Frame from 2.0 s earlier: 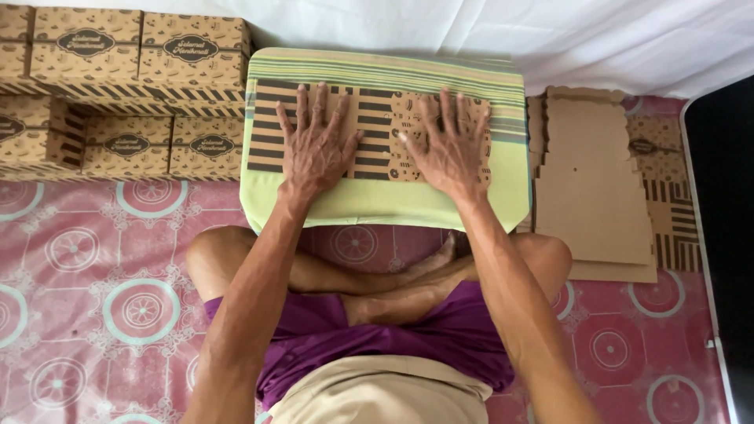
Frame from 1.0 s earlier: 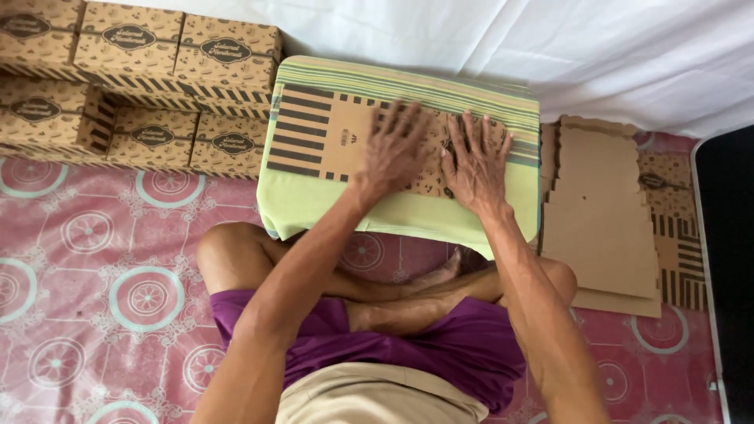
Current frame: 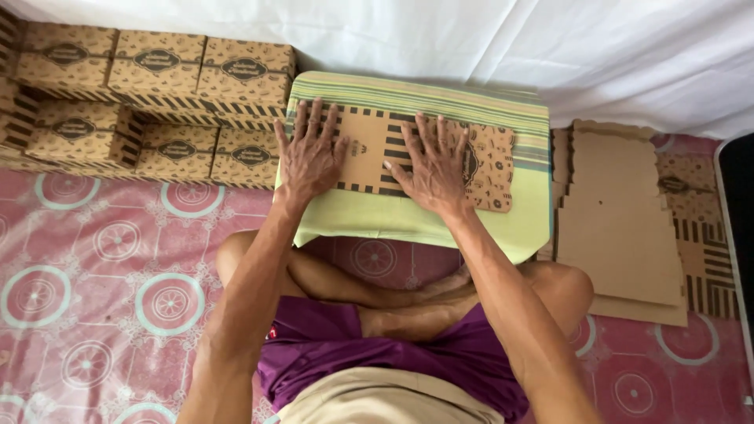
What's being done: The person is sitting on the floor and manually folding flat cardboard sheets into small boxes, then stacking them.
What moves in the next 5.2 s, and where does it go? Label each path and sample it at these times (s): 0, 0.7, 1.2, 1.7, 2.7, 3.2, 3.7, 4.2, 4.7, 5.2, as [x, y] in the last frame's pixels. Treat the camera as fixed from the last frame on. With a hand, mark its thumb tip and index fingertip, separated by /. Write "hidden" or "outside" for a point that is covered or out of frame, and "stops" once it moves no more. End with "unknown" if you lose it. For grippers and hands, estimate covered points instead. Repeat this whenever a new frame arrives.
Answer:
left hand: [346, 139]/[334, 108] [348, 190]/[328, 156] [356, 126]/[333, 95] [323, 135]/[315, 127] [307, 99]/[298, 110] [302, 138]/[285, 141] [316, 180]/[292, 174] [281, 180]/[273, 177] [372, 175]/[363, 181] [414, 190]/[382, 178]
right hand: [392, 163]/[405, 123] [389, 163]/[409, 122] [390, 161]/[409, 121] [391, 163]/[411, 124] [388, 160]/[412, 120] [389, 160]/[410, 121] [390, 159]/[410, 120] [388, 158]/[410, 121] [416, 149]/[410, 128] [423, 146]/[414, 128]

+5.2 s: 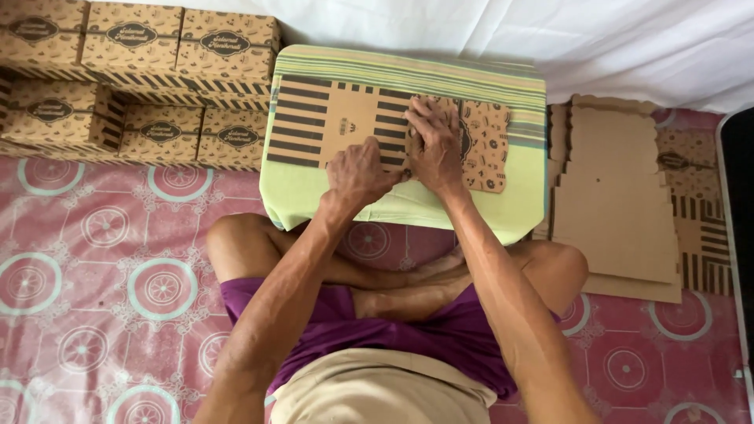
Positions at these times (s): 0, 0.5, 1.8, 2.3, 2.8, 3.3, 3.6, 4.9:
left hand: [405, 175]/[373, 163] [374, 171]/[356, 175] [404, 108]/[405, 113] [399, 102]/[391, 109] [369, 102]/[364, 103] [378, 96]/[370, 99] [382, 102]/[370, 103] [374, 124]/[370, 93]
right hand: [414, 129]/[404, 110] [411, 131]/[404, 111] [440, 134]/[444, 94] [435, 133]/[442, 97] [432, 136]/[429, 100] [399, 131]/[397, 96] [399, 131]/[398, 98] [398, 139]/[403, 106]

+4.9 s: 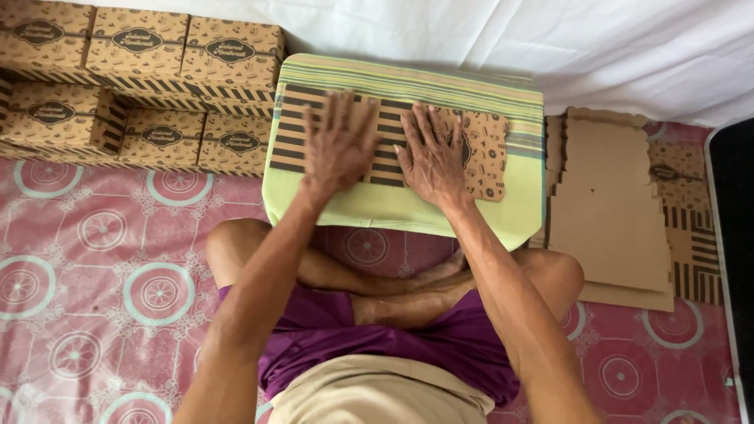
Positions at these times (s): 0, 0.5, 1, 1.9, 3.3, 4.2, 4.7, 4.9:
left hand: [375, 132]/[371, 101] [355, 132]/[353, 100] [374, 128]/[370, 99] [333, 123]/[316, 88] [461, 153]/[455, 115] [425, 201]/[427, 167] [439, 192]/[429, 157] [446, 150]/[431, 121]
right hand: [398, 147]/[404, 115] [398, 148]/[404, 117] [405, 145]/[403, 114] [466, 156]/[485, 116] [470, 151]/[481, 117] stops

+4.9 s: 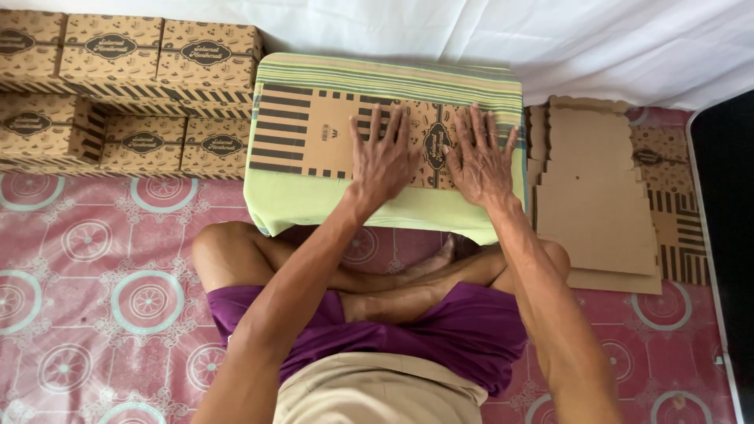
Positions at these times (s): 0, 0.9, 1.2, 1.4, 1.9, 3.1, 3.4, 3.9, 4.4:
left hand: [423, 145]/[408, 117] [374, 186]/[354, 152] [377, 135]/[355, 100] [374, 114]/[355, 79] [323, 127]/[304, 96] [320, 150]/[314, 117] [275, 141]/[257, 110] [312, 118]/[303, 85] [303, 110]/[295, 81]
right hand: [446, 148]/[457, 116] [446, 147]/[457, 113] [449, 148]/[458, 112] [449, 148]/[461, 110] [448, 147]/[458, 113] [447, 148]/[456, 112] [443, 150]/[447, 114] [438, 121]/[443, 98] [451, 116]/[449, 105]

